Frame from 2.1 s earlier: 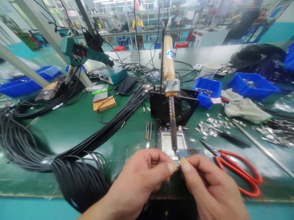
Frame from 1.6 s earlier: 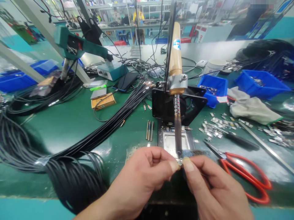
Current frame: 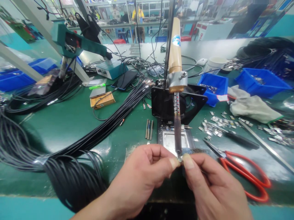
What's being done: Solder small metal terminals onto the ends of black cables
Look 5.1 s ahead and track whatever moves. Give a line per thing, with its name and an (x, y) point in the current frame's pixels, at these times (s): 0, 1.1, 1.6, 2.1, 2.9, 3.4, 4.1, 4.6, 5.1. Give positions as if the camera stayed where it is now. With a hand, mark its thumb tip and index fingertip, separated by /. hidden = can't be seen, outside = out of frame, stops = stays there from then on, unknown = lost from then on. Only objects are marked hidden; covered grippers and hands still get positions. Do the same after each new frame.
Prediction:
black cable with metal connector: (180, 159) (180, 159) (180, 160) (182, 174) (185, 178) (185, 180) (81, 206) hidden hidden
black cable with metal connector: hidden hidden hidden hidden hidden hidden hidden (97, 126) (41, 140)
left hand: (183, 159)/(175, 168) (182, 158)/(175, 169) (181, 159)/(174, 169) (187, 177)/(182, 186) (194, 184)/(184, 195) (193, 187)/(184, 195) (124, 150)/(128, 149) (106, 124)/(104, 117) (68, 96)/(82, 95)
right hand: (184, 158)/(180, 167) (185, 157)/(180, 166) (184, 159)/(179, 166) (186, 170)/(182, 179) (187, 174)/(180, 178) (189, 173)/(183, 182) (221, 187)/(213, 179) (216, 189)/(207, 186) (221, 197)/(208, 193)

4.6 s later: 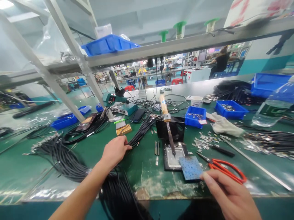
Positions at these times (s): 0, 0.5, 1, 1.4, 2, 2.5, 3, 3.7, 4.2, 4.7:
black cable with metal connector: (126, 146) (107, 149) (145, 176) (200, 214) outside outside (198, 219) (197, 216) (194, 211) (188, 198)
left hand: (131, 144)/(130, 140) (121, 127)/(124, 126) unknown
right hand: (203, 176)/(202, 180) (202, 176)/(200, 182) (209, 180)/(204, 182) (210, 210)/(207, 208) (200, 210)/outside (199, 210)/outside (197, 213)/outside (197, 208)/outside (194, 206)/outside (189, 191)/(194, 207)

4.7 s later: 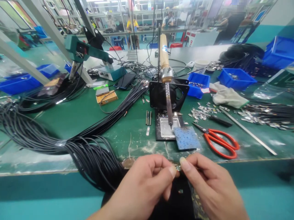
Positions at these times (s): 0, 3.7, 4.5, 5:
black cable with metal connector: (178, 168) (172, 139) (170, 133) (170, 131)
left hand: (177, 166)/(174, 183) (173, 138)/(168, 148) (171, 132)/(166, 140) (170, 132)/(165, 139)

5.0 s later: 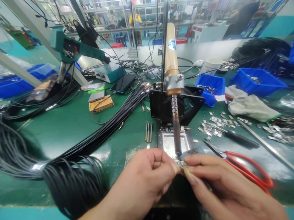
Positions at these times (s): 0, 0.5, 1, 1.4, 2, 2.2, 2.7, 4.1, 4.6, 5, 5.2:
left hand: (180, 165)/(173, 177) (184, 161)/(173, 174) (185, 161)/(173, 172) (184, 159)/(173, 172) (184, 159)/(172, 171) (184, 159)/(172, 170) (185, 158)/(173, 170) (183, 160)/(172, 173) (185, 162)/(173, 175) (183, 162)/(173, 175) (182, 162)/(173, 175)
right hand: (190, 175)/(188, 175) (192, 174)/(188, 175) (190, 173)/(186, 170) (191, 174)/(187, 172) (189, 170)/(186, 169) (189, 171)/(186, 170) (190, 172)/(188, 171) (190, 173)/(188, 174) (186, 165)/(187, 169) (186, 161)/(188, 169) (184, 164)/(184, 167)

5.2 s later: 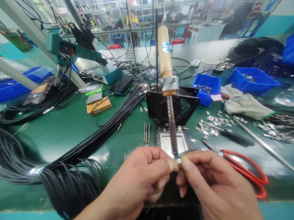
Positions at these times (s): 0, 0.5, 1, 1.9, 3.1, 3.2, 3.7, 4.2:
right hand: (181, 164)/(181, 167) (184, 172)/(184, 171) (184, 171)/(184, 172) (183, 170)/(183, 172) (186, 175)/(186, 176) (186, 174)/(186, 175) (181, 161)/(183, 169) (181, 157)/(186, 168)

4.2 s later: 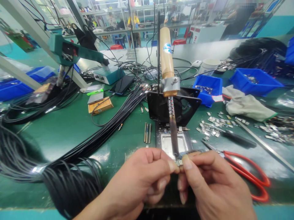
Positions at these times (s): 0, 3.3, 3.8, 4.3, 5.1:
black cable with metal connector: (179, 163) (180, 174) (179, 172) (179, 171) (178, 166)
left hand: (181, 164)/(169, 175) (180, 171)/(176, 184) (180, 168)/(177, 181) (179, 170)/(180, 184) (179, 164)/(177, 176)

